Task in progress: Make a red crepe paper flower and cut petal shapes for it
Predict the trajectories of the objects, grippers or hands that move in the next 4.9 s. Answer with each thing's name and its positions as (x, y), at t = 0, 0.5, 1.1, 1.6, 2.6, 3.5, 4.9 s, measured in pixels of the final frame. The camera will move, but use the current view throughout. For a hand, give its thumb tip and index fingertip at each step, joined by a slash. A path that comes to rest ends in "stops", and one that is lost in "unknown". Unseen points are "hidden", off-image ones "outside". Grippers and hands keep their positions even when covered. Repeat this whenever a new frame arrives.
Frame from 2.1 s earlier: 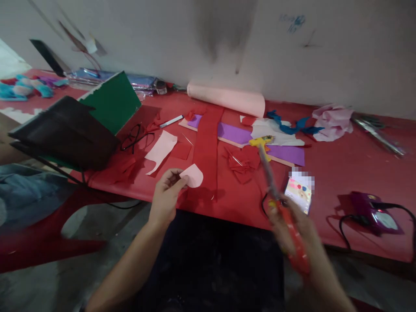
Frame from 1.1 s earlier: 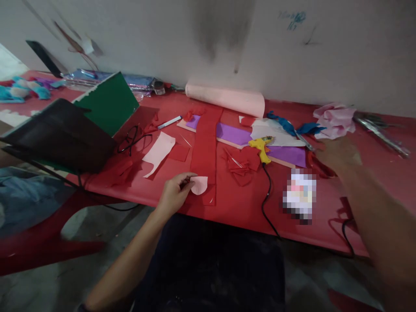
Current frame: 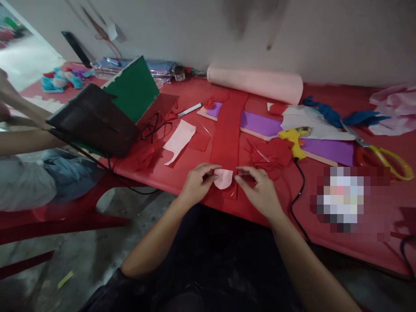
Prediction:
pink petal template: (223, 179) (223, 185) (223, 184) (223, 187) (226, 185) (225, 185) hidden
white marker pen: (190, 109) (190, 109) (190, 109) (190, 109) (190, 109) (256, 154) (249, 159)
left hand: (216, 176)/(223, 168) (217, 181)/(226, 174) (215, 181)/(222, 175) (218, 188)/(222, 191) (224, 188)/(220, 190) (219, 190)/(223, 188) (217, 192)/(222, 172)
right hand: (237, 177)/(236, 169) (231, 182)/(229, 177) (231, 183)/(227, 177) (232, 183)/(228, 186) (187, 99)/(186, 106) (259, 165)/(254, 154) (236, 178)/(232, 176)

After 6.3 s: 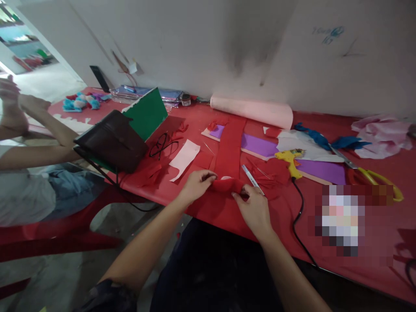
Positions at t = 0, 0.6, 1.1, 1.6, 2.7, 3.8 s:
pink petal template: (226, 179) (196, 169) stops
left hand: (216, 178)/(220, 176) (202, 182)/(208, 172) (225, 201)/(229, 190) (225, 201)/(229, 191) (226, 201)/(227, 183) (213, 189)/(214, 189)
right hand: (235, 193)/(237, 195) (235, 192)/(238, 192) (235, 190)/(237, 181) (236, 190)/(233, 178) (238, 196)/(229, 183) (246, 210)/(233, 196)

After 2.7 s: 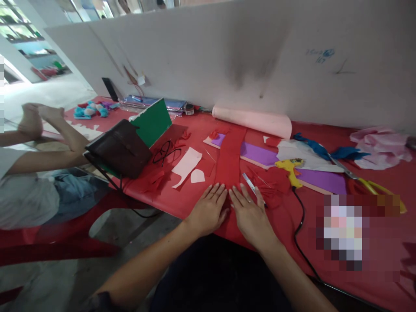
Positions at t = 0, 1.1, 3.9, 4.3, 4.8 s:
scissors with red and yellow handles: (359, 181) (359, 181) (235, 253) (221, 246) (216, 244)
long red crepe paper strip: (229, 161) (229, 161) (206, 179) (203, 182) (202, 182)
folded red crepe paper piece: hidden hidden (188, 220) (181, 225) (179, 227)
left hand: (227, 209)/(228, 191) (214, 196)/(215, 196) (187, 213)/(188, 205) (179, 220)/(181, 210) (176, 219)/(178, 209)
right hand: (238, 204)/(230, 190) (246, 218)/(233, 204) (235, 255)/(226, 260) (220, 242)/(216, 251) (210, 246)/(215, 252)

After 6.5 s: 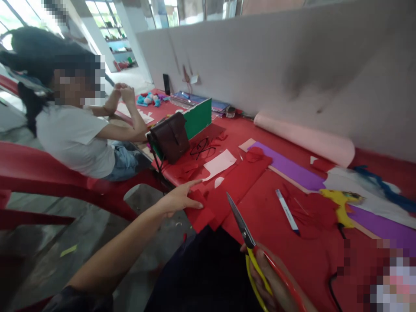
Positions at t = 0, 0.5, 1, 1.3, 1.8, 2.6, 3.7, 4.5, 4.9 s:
scissors with red and yellow handles: (252, 248) (272, 252) (291, 256) (318, 229) (306, 231) (312, 236) (307, 233) (301, 230) (297, 230)
long red crepe paper strip: (239, 180) (250, 174) (251, 165) (267, 175) stops
folded red crepe paper piece: (200, 212) (217, 213) (244, 208) (265, 204) (266, 231) (261, 239) (254, 223) (254, 216) (254, 215)
pink paper scrap: (220, 163) (220, 163) (225, 158) stops
left hand: (206, 207)/(207, 182) (244, 179)/(243, 174) (254, 157)/(248, 155) (269, 196)/(262, 192) (284, 233)/(277, 226) (277, 239)/(277, 233) (267, 222)/(265, 219) (268, 219)/(263, 215) (268, 218)/(264, 214)

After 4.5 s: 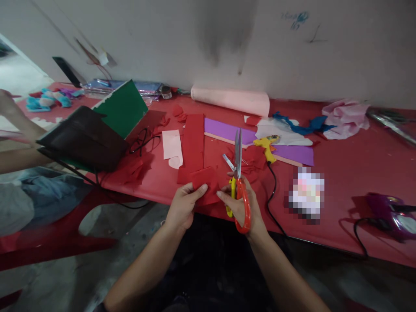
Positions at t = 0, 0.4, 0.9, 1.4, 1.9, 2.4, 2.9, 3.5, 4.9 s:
scissors with red and yellow handles: (237, 181) (235, 182) (236, 183) (238, 184) (237, 200) (220, 228) (218, 233) (219, 233) (227, 228)
folded red crepe paper piece: (206, 186) (206, 186) (205, 185) (206, 185) (197, 172) (193, 165) (194, 166) (199, 171) (202, 172)
left hand: (210, 185)/(210, 182) (209, 185)/(209, 181) (210, 188)/(207, 182) (211, 189)/(209, 183) (201, 175)/(197, 170) (193, 167)/(190, 164) (195, 168)/(192, 165) (201, 172)/(198, 169) (204, 174)/(202, 171)
right hand: (216, 189)/(227, 174) (215, 192)/(224, 176) (215, 194)/(226, 175) (215, 194)/(227, 177) (223, 206)/(226, 191) (225, 236)/(212, 220) (225, 241)/(211, 228) (228, 241)/(211, 229) (244, 226)/(219, 219)

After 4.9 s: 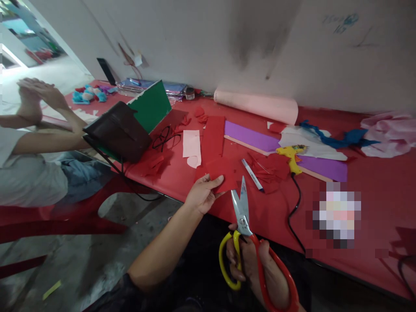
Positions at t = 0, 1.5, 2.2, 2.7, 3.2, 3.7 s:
scissors with red and yellow handles: (247, 236) (256, 232) (257, 229) (255, 157) (254, 125) (249, 125)
folded red crepe paper piece: (221, 174) (229, 185) (232, 192) (214, 178) (211, 162) (208, 160)
left hand: (224, 177)/(222, 173) (235, 188)/(233, 183) (238, 196)/(238, 190) (220, 178)/(218, 173) (213, 162)/(212, 158) (214, 162)/(212, 160)
right hand: (264, 237)/(235, 225) (281, 231)/(241, 234) (277, 225)/(241, 229) unknown

